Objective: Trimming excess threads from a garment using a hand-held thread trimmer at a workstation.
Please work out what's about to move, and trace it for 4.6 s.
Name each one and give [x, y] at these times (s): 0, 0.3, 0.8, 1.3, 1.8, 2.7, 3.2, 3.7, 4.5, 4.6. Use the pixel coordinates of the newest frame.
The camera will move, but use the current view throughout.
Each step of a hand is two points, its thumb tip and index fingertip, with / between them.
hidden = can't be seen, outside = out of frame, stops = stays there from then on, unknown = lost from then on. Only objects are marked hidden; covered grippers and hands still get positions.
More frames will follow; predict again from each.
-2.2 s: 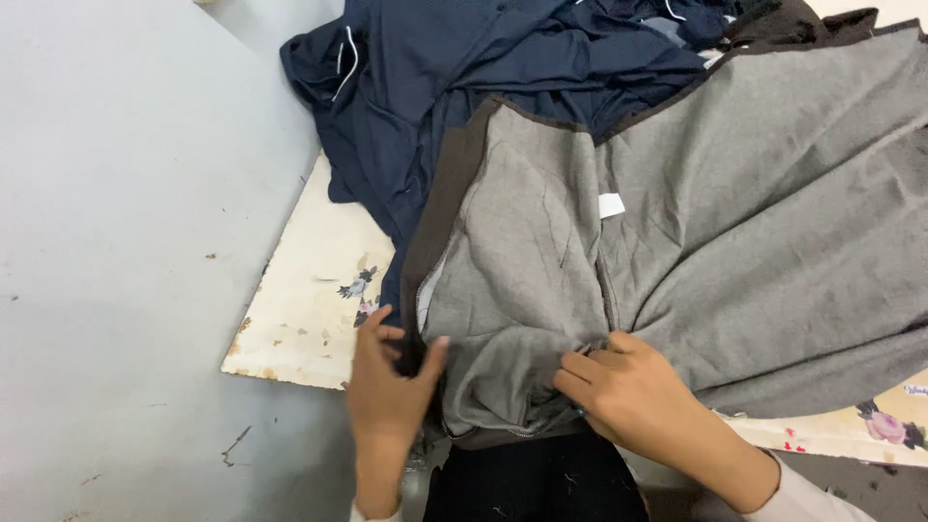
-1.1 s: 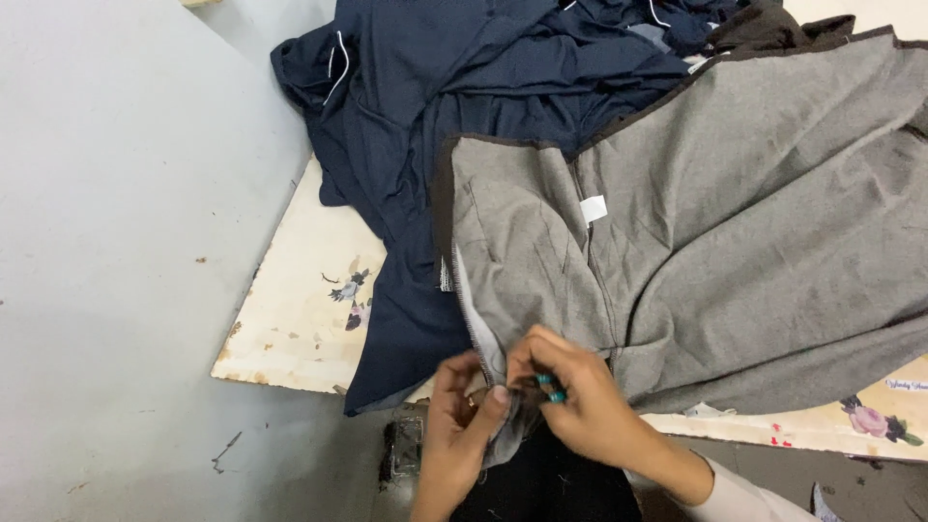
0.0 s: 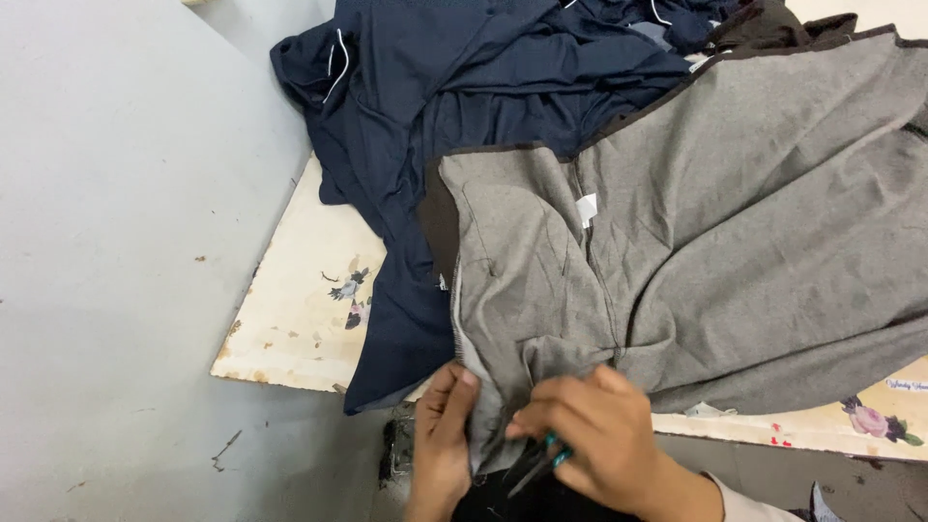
gray and dark brown garment: [663, 261] [659, 263] [659, 260] [665, 258] [670, 262] [711, 253] [705, 251] [702, 228] stops
teal-handled thread trimmer: [542, 461] [551, 503] [571, 399] [572, 410] [564, 401] [595, 219] [621, 251] [584, 289] [599, 285] [633, 265]
left hand: [471, 374]/[470, 405] [425, 358]/[429, 375] [492, 386]/[499, 355] [517, 393]/[518, 376] [523, 396]/[527, 367] [518, 325]/[530, 301] [545, 272]/[533, 277] [496, 262]/[510, 267] [556, 310]/[521, 264] [552, 308]/[517, 264]
right hand: [551, 429]/[520, 424] [501, 481]/[516, 486] [559, 409]/[561, 383] [583, 415]/[578, 395] [574, 407]/[571, 382] [599, 223]/[590, 204] [587, 240]/[598, 213] [549, 287]/[562, 262] [585, 273]/[572, 276] [628, 267]/[607, 254]

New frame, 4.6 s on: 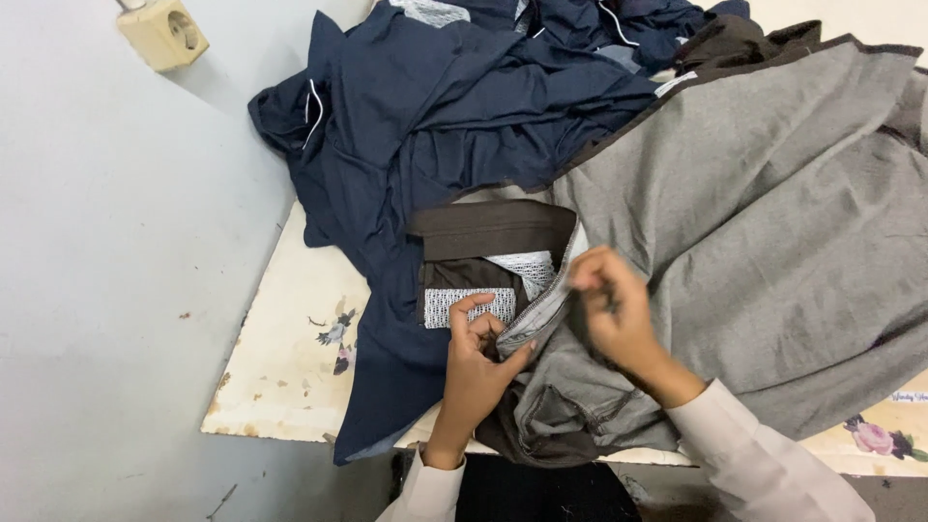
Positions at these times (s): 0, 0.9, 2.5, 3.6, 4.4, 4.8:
gray and dark brown garment: [670, 265] [674, 269] [673, 286] [690, 286] [711, 289] [707, 287]
teal-handled thread trimmer: [606, 297] [606, 294] hidden [632, 313] [611, 349] [624, 295]
left hand: [531, 344]/[493, 302] [526, 341]/[491, 298] [532, 457]/[545, 414] [564, 318]/[550, 265] [550, 292]/[551, 286] [577, 311]/[564, 274]
right hand: [602, 299]/[578, 289] [565, 278]/[568, 285] outside [628, 319]/[605, 292] [597, 329]/[575, 312] [605, 309]/[634, 283]

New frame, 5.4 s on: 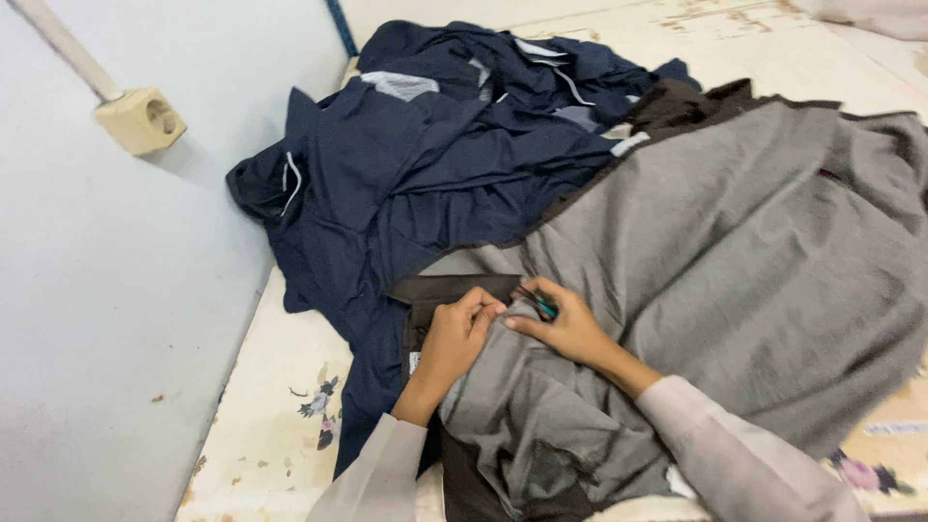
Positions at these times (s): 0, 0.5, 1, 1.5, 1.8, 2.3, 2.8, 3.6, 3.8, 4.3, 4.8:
gray and dark brown garment: [652, 319] [614, 284] [622, 291] [629, 300] [631, 298] [634, 301] [636, 300] [640, 303] [638, 299] stops
teal-handled thread trimmer: [538, 302] [537, 311] [549, 305] [569, 289] [563, 297] [551, 310] [552, 310] [597, 290] [552, 329] [572, 299] [554, 319]
left hand: [500, 309]/[498, 316] [491, 299]/[493, 307] [504, 311]/[477, 281] [507, 325]/[481, 269] [506, 325]/[482, 266] [506, 327]/[485, 270] [509, 327]/[488, 271] [509, 325]/[497, 281] [512, 327]/[500, 283] [516, 353]/[512, 291] [511, 346]/[512, 288]
right hand: [505, 325]/[512, 292] [522, 318]/[536, 305] [523, 310]/[534, 293] [544, 293]/[556, 277] [539, 303]/[554, 296] [530, 311]/[545, 308] [529, 312]/[545, 307] [559, 295]/[556, 286] [529, 334]/[517, 319] [549, 301]/[544, 288] [533, 323]/[557, 316]

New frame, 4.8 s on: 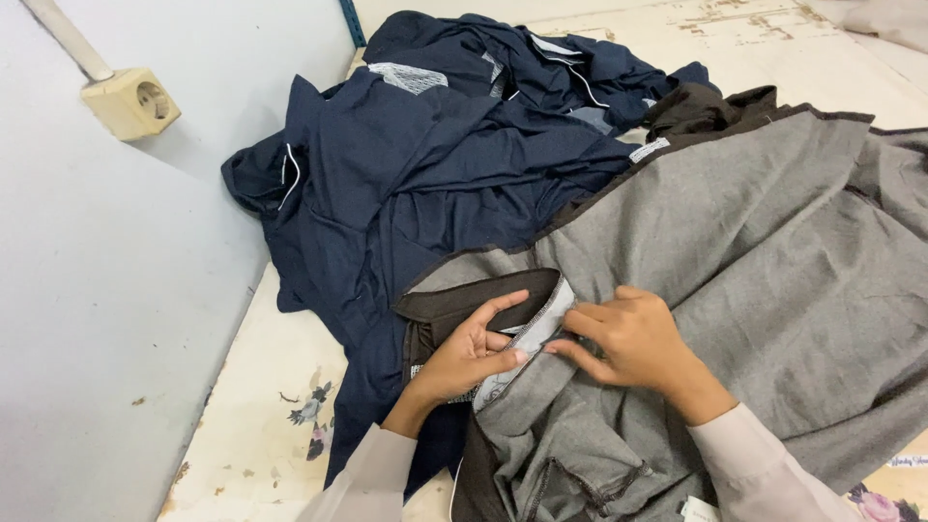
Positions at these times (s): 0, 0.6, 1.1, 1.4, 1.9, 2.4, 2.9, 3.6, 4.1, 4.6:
teal-handled thread trimmer: [571, 336] [570, 349] [570, 337] [623, 287] [585, 352] [570, 349] [573, 326] [547, 354] [541, 356] [532, 363]
left hand: [523, 362]/[525, 298] [519, 352]/[524, 294] [520, 378]/[531, 303] [512, 369]/[526, 323] [507, 329]/[496, 293] [528, 365]/[531, 323] [508, 373]/[530, 330] [503, 383]/[534, 338] stops
right hand: [549, 340]/[574, 334] [544, 352]/[573, 348] [564, 345]/[559, 320] [617, 286]/[611, 275] [556, 348]/[547, 347] [535, 361]/[542, 341] [554, 343]/[567, 320] [536, 363]/[551, 340] [529, 367]/[545, 343] [519, 371]/[535, 353]

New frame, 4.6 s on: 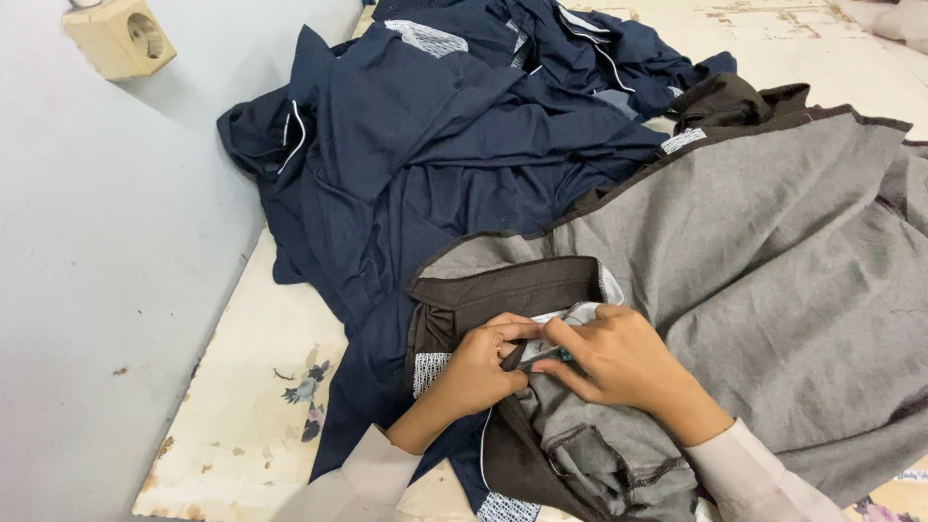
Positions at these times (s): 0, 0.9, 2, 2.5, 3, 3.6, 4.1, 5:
gray and dark brown garment: [689, 326] [692, 329] [692, 329] [694, 326] [692, 327] [727, 342] [660, 340] [628, 331]
teal-handled thread trimmer: [552, 357] [588, 339] [642, 309] [635, 317] [701, 277] outside [569, 450] [506, 323]
left hand: [520, 376]/[546, 330] [526, 377]/[548, 316] [532, 378]/[548, 306] [535, 379]/[551, 308] [534, 380]/[551, 302] [479, 302]/[475, 264] [248, 292]/[247, 234] [467, 379]/[451, 380]
right hand: [538, 364]/[556, 347] [556, 337]/[551, 326] [612, 319]/[642, 302] [597, 313]/[621, 312] [670, 276]/[664, 265] outside outside [484, 339]/[490, 323]

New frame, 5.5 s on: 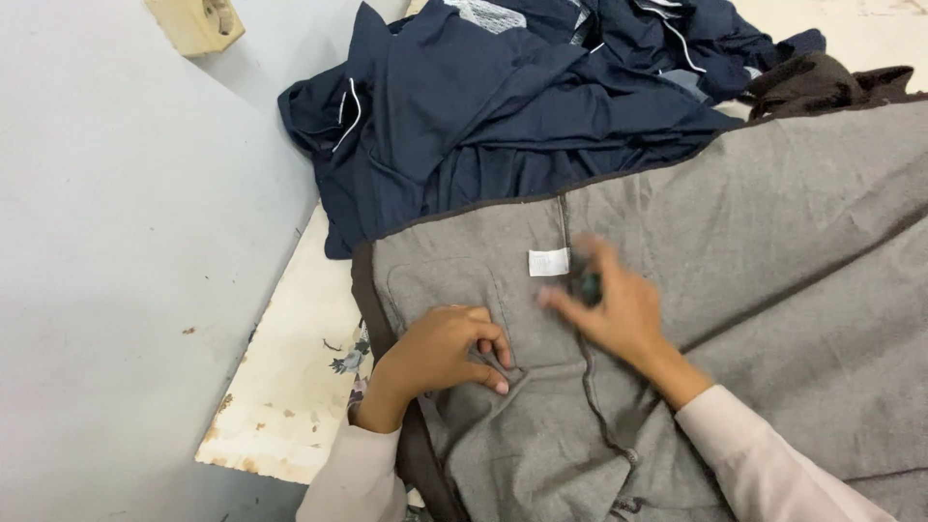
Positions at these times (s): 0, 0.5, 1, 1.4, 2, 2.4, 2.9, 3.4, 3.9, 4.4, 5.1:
gray and dark brown garment: [670, 316] [706, 307] [739, 326] [740, 331] [741, 334] [729, 332] stops
teal-handled thread trimmer: [586, 286] [653, 213] [629, 314] [620, 341] [628, 350] [520, 329] [521, 349] [522, 355] [526, 349] stops
left hand: [510, 393]/[500, 362] [563, 351]/[548, 338] [575, 359]/[566, 342] [572, 345]/[565, 338] [533, 293]/[538, 294] [510, 398]/[504, 345] [482, 340]/[480, 344] [417, 294]/[413, 290] [491, 352]/[439, 282] [305, 277]/[267, 248] [437, 285]/[404, 242]
right hand: [543, 304]/[582, 245] [659, 224]/[660, 195] [620, 321]/[618, 278] [598, 348]/[614, 352] [598, 354]/[622, 366] [523, 324]/[536, 349] [501, 353]/[523, 365] [499, 358]/[521, 363] [504, 361]/[512, 338] stops

